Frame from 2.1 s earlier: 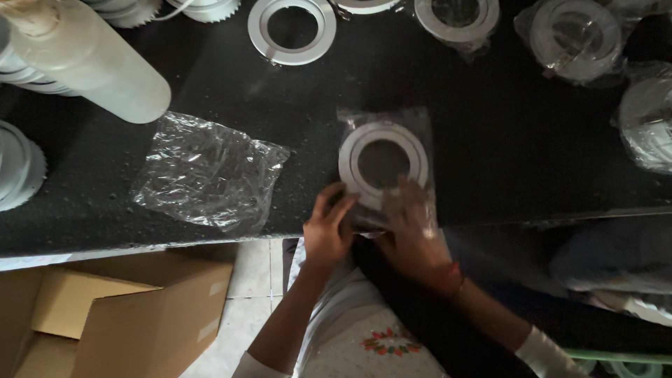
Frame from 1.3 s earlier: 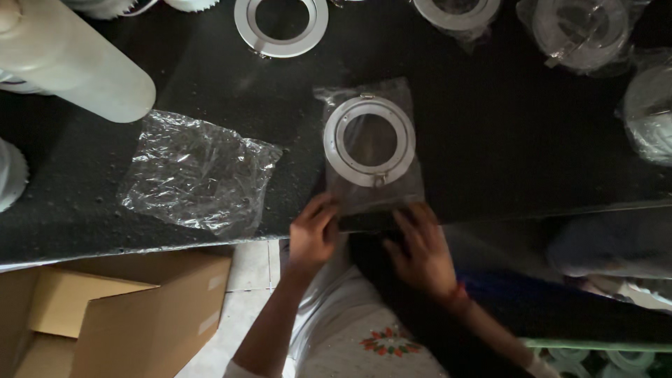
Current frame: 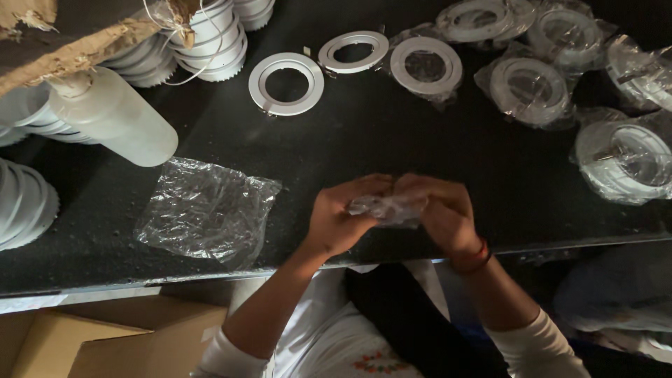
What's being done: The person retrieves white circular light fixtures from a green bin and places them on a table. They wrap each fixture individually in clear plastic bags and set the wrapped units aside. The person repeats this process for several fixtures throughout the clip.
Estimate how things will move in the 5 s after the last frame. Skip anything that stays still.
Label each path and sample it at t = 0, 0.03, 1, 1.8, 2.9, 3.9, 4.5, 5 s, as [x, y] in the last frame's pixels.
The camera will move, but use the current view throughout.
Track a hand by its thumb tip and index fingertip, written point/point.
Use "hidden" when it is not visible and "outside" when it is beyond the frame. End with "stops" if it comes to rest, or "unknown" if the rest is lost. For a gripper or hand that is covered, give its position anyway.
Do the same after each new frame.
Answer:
white ring light fixture: [391, 208] [390, 208] [387, 205] [379, 215] [420, 58] hidden [433, 64] [433, 64]
clear plastic bag: [388, 209] [388, 209] [382, 208] [378, 217] [419, 58] hidden [430, 66] [430, 66]
white ring light fixture: [353, 51] [353, 51] [353, 51] [353, 51] [353, 51] [369, 23] [466, 155] [456, 174]
clear plastic bag: [208, 211] [208, 211] [208, 211] [208, 211] [207, 211] [253, 195] [327, 208] [284, 178]
left hand: [381, 215]/[386, 186] [378, 216]/[385, 187] [354, 212]/[390, 192] [354, 218]/[359, 199] [268, 230]/[250, 207] [307, 208]/[305, 193] [331, 208]/[309, 177] [358, 185]/[337, 149]
right hand: [420, 207]/[399, 203] [420, 209]/[399, 207] [391, 205]/[397, 184] [376, 225]/[372, 211] [413, 103]/[425, 89] [401, 32]/[399, 26] [522, 139]/[504, 139] [509, 158]/[490, 156]

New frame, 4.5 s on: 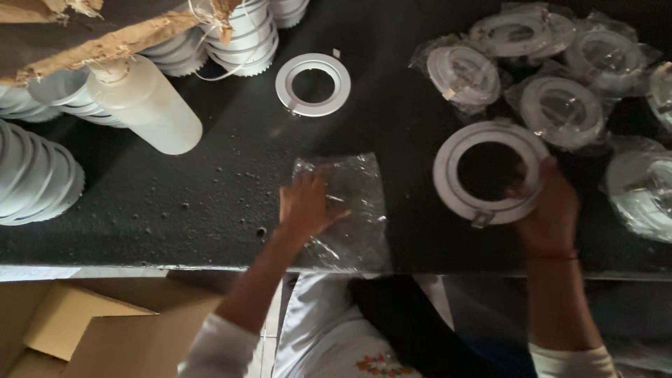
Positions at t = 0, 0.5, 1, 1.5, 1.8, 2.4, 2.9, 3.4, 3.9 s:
white ring light fixture: [491, 172] [476, 189] [410, 216] [402, 232] [421, 254] [403, 241] [387, 234] [411, 207] [392, 210]
clear plastic bag: [341, 210] [303, 177] [317, 179] [343, 163] [340, 174] [361, 170] [376, 171] [404, 154] [357, 170]
left hand: [345, 211]/[326, 177] [375, 191]/[357, 152] [357, 178]/[359, 177] [378, 181]/[377, 175] [378, 194]/[377, 191] [399, 208]/[399, 198] [420, 216]/[428, 197] [410, 202]/[409, 192] [401, 195]/[392, 187]
right hand: [550, 160]/[530, 158] [533, 178]/[514, 174] [455, 199]/[437, 200] [443, 218]/[423, 220] [468, 237]/[444, 246] [441, 226]/[423, 225] [429, 227]/[410, 217] [454, 205]/[432, 194] [412, 227]/[400, 214]

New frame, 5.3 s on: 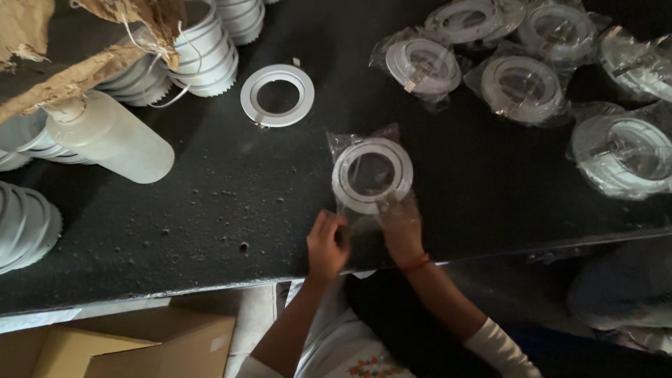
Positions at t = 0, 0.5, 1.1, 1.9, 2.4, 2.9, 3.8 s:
white ring light fixture: [372, 175] [359, 181] [358, 201] [361, 231] [359, 226] [393, 215] [385, 228]
clear plastic bag: [370, 176] [358, 183] [356, 200] [360, 233] [359, 227] [388, 214] [378, 234]
left hand: [344, 226]/[343, 222] [332, 246]/[326, 244] [326, 259]/[329, 246] [302, 299]/[313, 284] [369, 269]/[387, 243] [392, 238]/[390, 190] [367, 236]/[385, 228]
right hand: [379, 213]/[381, 202] [386, 211]/[380, 197] [379, 240]/[390, 209] [430, 292]/[436, 274] [378, 272]/[376, 259] [411, 199]/[401, 189] [394, 239]/[398, 220]

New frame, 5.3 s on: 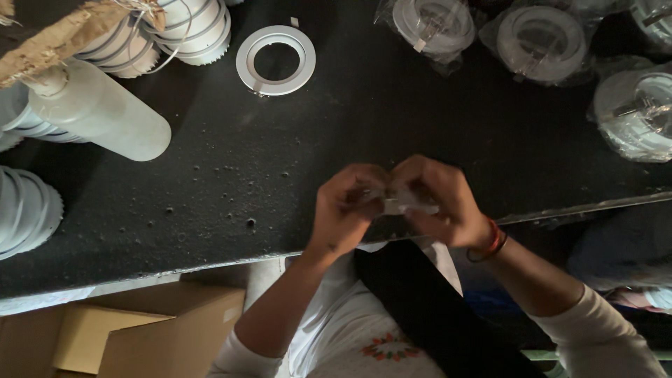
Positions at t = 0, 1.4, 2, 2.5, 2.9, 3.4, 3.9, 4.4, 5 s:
white ring light fixture: [395, 202] outside stops
clear plastic bag: [395, 201] outside outside stops
torn brown paper sack: [58, 29] [58, 29] [58, 29] [58, 29] [58, 29] outside outside outside outside
left hand: [375, 207]/[382, 185] [317, 172]/[314, 168] outside outside [349, 205]/[343, 156] outside outside outside unknown
right hand: [400, 208]/[397, 179] [465, 25]/[478, 12] [433, 143]/[438, 140] [430, 142]/[432, 138] [436, 138]/[439, 133] [438, 132]/[442, 128] [445, 135]/[451, 133] [453, 163]/[452, 160] [439, 169]/[443, 164]

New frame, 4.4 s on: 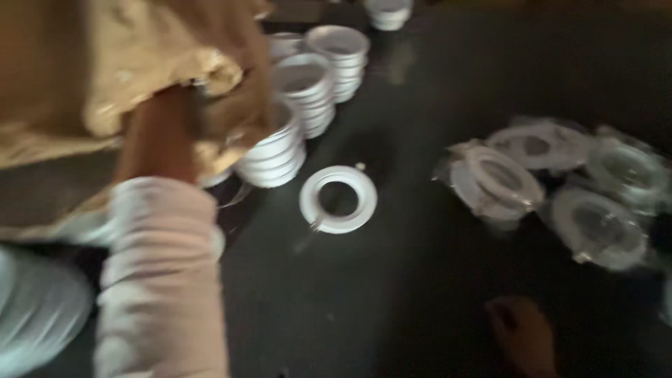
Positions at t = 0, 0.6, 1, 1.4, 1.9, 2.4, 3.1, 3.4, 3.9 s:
torn brown paper sack: [126, 79] [123, 135] [120, 215] stops
bundle of clear plastic bags: hidden hidden hidden [246, 286] [283, 292] [289, 290] [280, 298] [233, 298] [240, 308]
clear plastic bag: hidden hidden hidden hidden hidden hidden hidden [389, 259] [379, 322]
right hand: [494, 314]/[492, 308] [481, 321]/[486, 316] [478, 300]/[482, 299] [476, 286]/[483, 284] [339, 292]/[337, 266] [343, 274]/[346, 271] [307, 306]/[304, 283] [416, 284]/[403, 275] [423, 324]/[423, 331]

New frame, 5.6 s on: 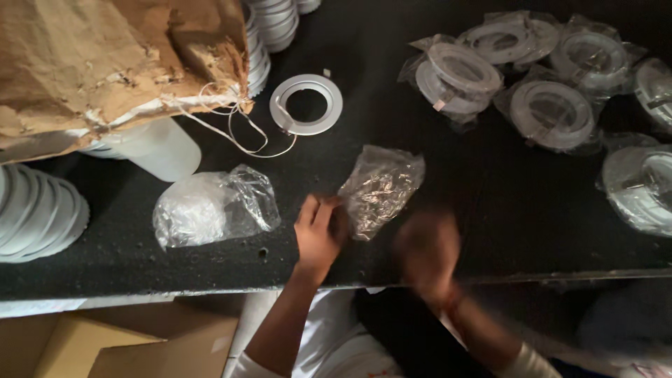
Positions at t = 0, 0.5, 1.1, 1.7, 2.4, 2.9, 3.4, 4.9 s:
clear plastic bag: [379, 189] [373, 190] [355, 202] [365, 199] [356, 179] [357, 185] [372, 189] [361, 195]
left hand: [340, 209]/[341, 202] [394, 254]/[398, 245] [357, 197]/[349, 170] [423, 256]/[422, 218] [330, 223]/[323, 212] [367, 244]/[365, 240] [345, 186]/[328, 161] [379, 235]/[386, 221]
right hand: [413, 233]/[412, 226] [372, 222]/[372, 193] [334, 214]/[332, 185] [346, 228]/[357, 187] [326, 177]/[349, 130] [331, 179]/[356, 141] [342, 170]/[362, 139] [356, 132]/[339, 113]

